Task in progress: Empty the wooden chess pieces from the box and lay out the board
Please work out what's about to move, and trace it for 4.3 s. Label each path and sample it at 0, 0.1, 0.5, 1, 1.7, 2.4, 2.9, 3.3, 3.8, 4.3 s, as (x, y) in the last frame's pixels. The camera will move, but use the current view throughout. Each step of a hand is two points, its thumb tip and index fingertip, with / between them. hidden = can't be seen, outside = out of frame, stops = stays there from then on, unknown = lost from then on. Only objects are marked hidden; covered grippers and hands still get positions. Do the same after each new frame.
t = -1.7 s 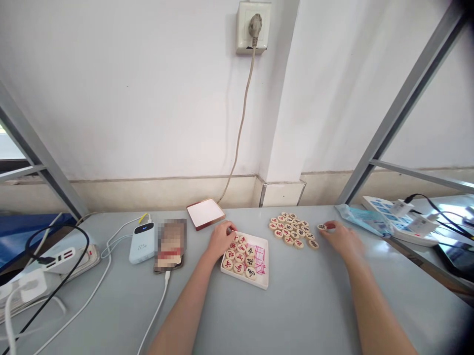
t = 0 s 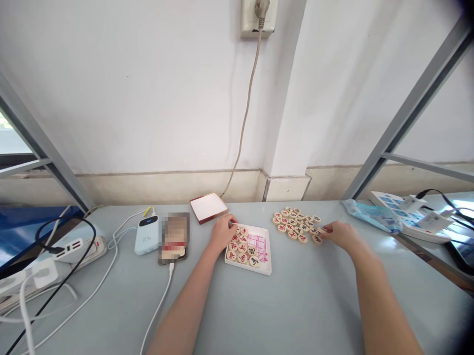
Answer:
round wooden chess piece, black character: (252, 250) (252, 250) (252, 250) (252, 246) (313, 221) hidden hidden hidden hidden hidden
round wooden chess piece, black character: (253, 261) (253, 261) (253, 261) (253, 261) (253, 261) (253, 261) (253, 254) (325, 241) (329, 239) hidden
left hand: (233, 226)/(237, 226) (233, 226)/(237, 226) (233, 226)/(237, 226) (231, 224)/(235, 223) (230, 223)/(234, 222) (230, 223)/(234, 222) (230, 223)/(234, 222) (230, 223)/(234, 222) (230, 223)/(233, 222) (228, 222)/(231, 217)
right hand: (321, 234)/(326, 238) (321, 233)/(326, 237) (320, 228)/(319, 222) (262, 239)/(256, 235) (309, 225)/(310, 221) (294, 228)/(290, 221) (260, 254)/(257, 251) (319, 236)/(317, 233) (322, 233)/(335, 238) (249, 227)/(239, 225)

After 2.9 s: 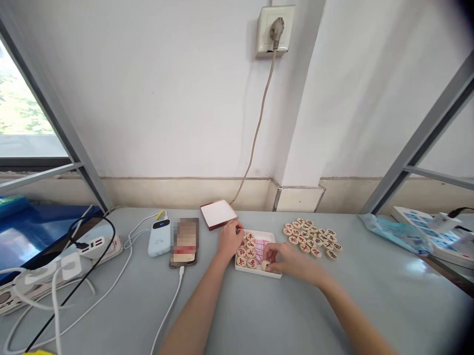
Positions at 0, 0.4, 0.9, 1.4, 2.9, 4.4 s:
round wooden chess piece, black character: (265, 264) (339, 257) (343, 255) hidden hidden hidden
round wooden chess piece, red character: (250, 253) (250, 253) (250, 253) (250, 253) (250, 253) (269, 235)
right hand: (270, 265)/(267, 262) (333, 251)/(330, 248) (336, 248)/(351, 254) (258, 237)/(249, 234) (258, 243)/(248, 239) (268, 243)/(267, 237)

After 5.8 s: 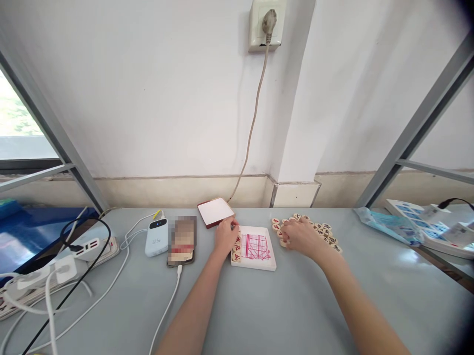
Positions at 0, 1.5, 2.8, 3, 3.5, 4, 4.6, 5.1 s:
white square box tray: (253, 248) (252, 276) (250, 271) (246, 271) (250, 267) stops
round wooden chess piece, red character: (238, 237) (268, 224) (267, 222) (267, 222) hidden hidden hidden hidden
round wooden chess piece, red character: hidden (240, 253) (240, 248) (250, 243) (271, 231) hidden hidden hidden
round wooden chess piece, red character: (237, 248) (237, 248) (237, 248) (230, 256) (278, 234) (280, 256) hidden hidden
left hand: (235, 227)/(239, 226) (243, 240)/(250, 241) (241, 233)/(246, 236) stops
right hand: (290, 241)/(288, 243) (269, 223)/(269, 220) (246, 254)/(240, 247) (236, 262)/(233, 255) (275, 237)/(268, 228) (276, 236)/(272, 234) (302, 304)/(281, 274) (277, 235)/(271, 234)

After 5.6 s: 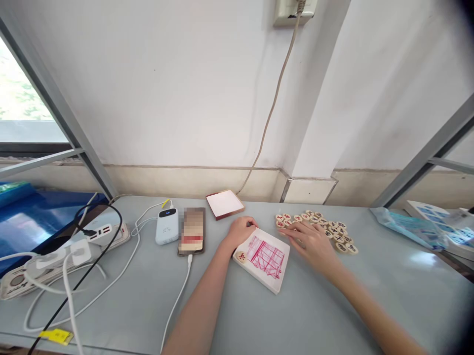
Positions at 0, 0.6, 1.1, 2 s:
folded pink-lined board sheet: (265, 257) (265, 257) (265, 257) (295, 263)
round wooden chess piece, red character: (241, 256) (275, 240) (292, 238) hidden
right hand: (287, 236)/(277, 233) (277, 247)/(274, 239) (297, 243)/(294, 233) (300, 253)/(298, 259)

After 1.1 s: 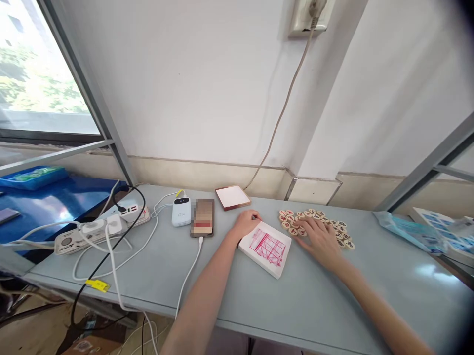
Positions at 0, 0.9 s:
folded pink-lined board sheet: (268, 248) (294, 247)
right hand: (298, 234)/(296, 227) (300, 242)/(298, 248)

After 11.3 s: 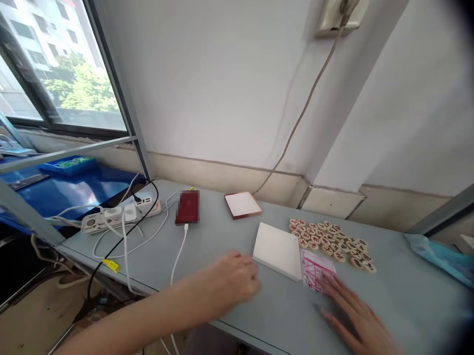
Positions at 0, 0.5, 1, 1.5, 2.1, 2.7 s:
folded pink-lined board sheet: (318, 272) (326, 293) (340, 329) (281, 228) (280, 237) (281, 240)

